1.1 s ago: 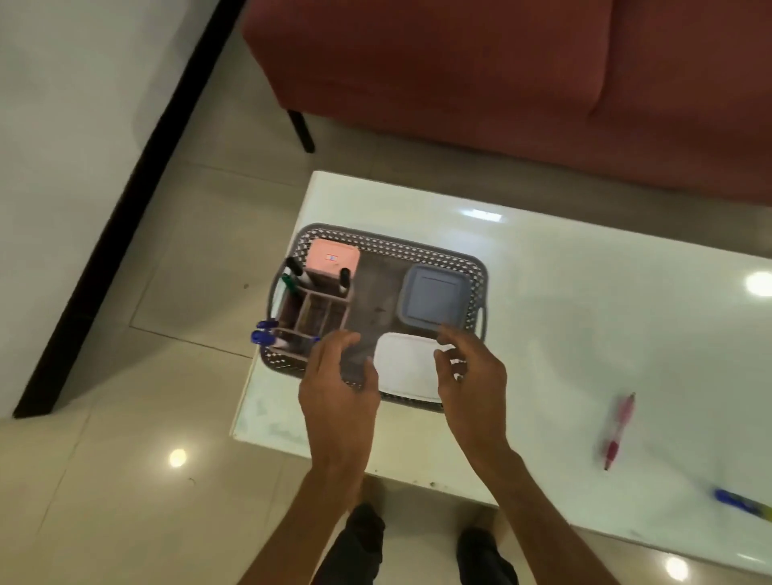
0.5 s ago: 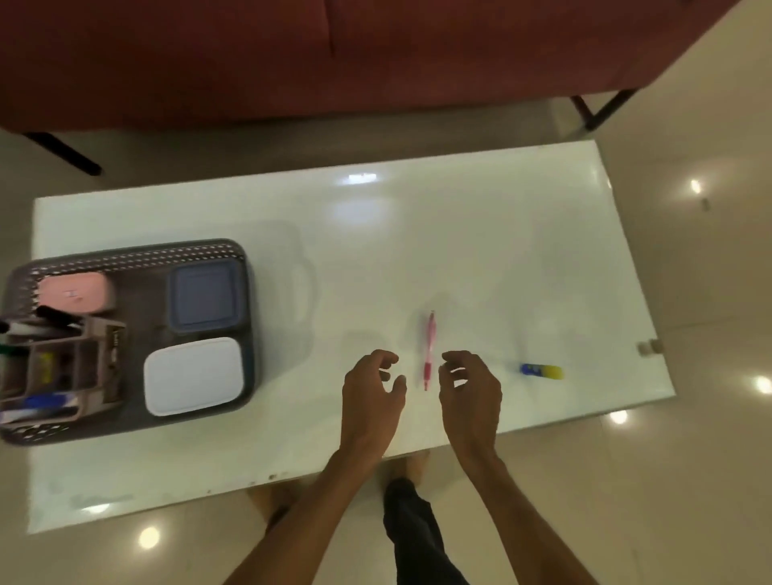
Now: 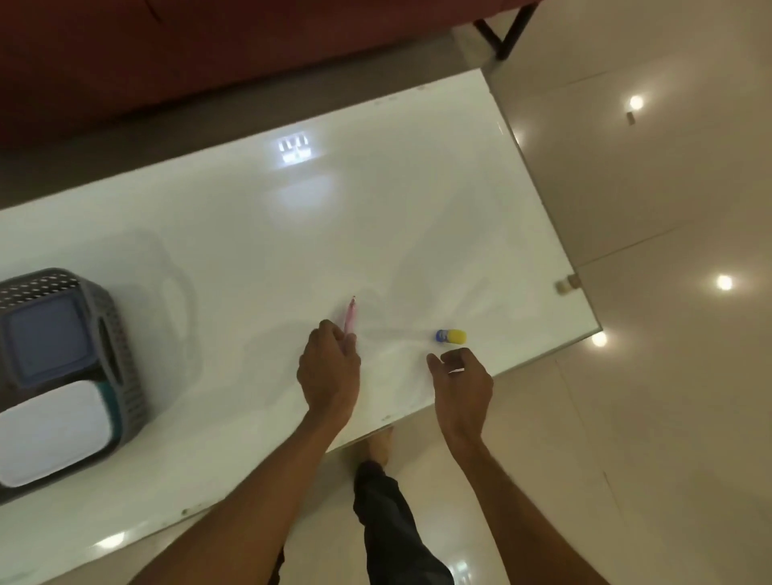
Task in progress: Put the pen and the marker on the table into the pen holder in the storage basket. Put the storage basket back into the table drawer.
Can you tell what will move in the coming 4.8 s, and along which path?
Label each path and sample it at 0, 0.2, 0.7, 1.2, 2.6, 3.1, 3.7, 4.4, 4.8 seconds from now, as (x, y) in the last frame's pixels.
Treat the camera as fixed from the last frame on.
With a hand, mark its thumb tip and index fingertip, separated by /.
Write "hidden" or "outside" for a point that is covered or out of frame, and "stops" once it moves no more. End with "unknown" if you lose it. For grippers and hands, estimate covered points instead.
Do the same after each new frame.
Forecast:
pink pen: (349, 328) (360, 330) (264, 334) outside hidden outside outside outside outside
blue marker with yellow cap: (451, 337) (451, 337) (362, 326) outside outside outside outside outside outside
gray perforated storage basket: (30, 384) (30, 384) (30, 384) (30, 384) (30, 384) (30, 384) (13, 396) outside outside
left hand: (352, 333)/(340, 339) (364, 335)/(359, 343) (272, 345)/(262, 336) outside outside outside outside outside outside
right hand: (433, 354)/(440, 362) (442, 344)/(466, 346) (347, 331)/(347, 331) outside outside (39, 383)/(56, 357) (88, 356)/(88, 345) outside outside

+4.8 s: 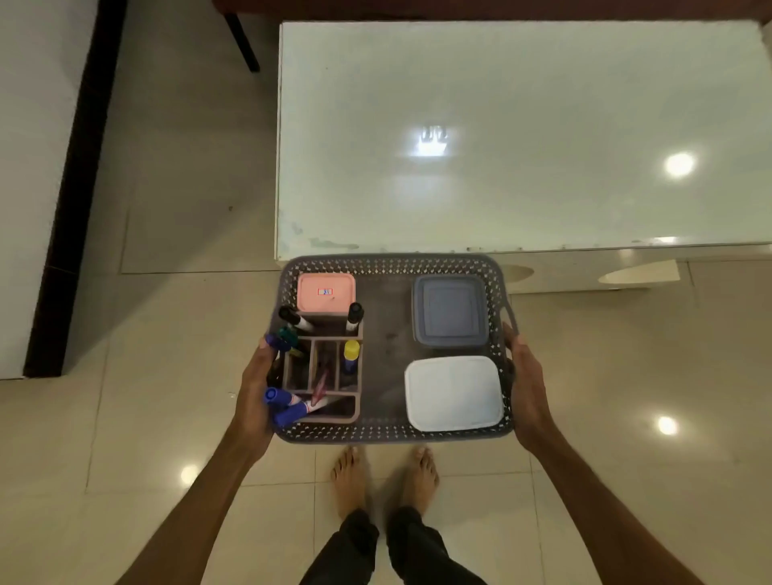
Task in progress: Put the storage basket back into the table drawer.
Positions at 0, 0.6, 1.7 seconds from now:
pink pen: (318, 388) (345, 351) (359, 291)
blue marker with yellow cap: (351, 355) (365, 333) (372, 277)
gray perforated storage basket: (391, 349) (391, 328) (394, 282)
left hand: (271, 346)/(303, 343) (314, 323)/(326, 322) (330, 307)/(341, 301)
right hand: (515, 335)/(491, 320) (469, 319)/(454, 309) (449, 299)/(441, 299)

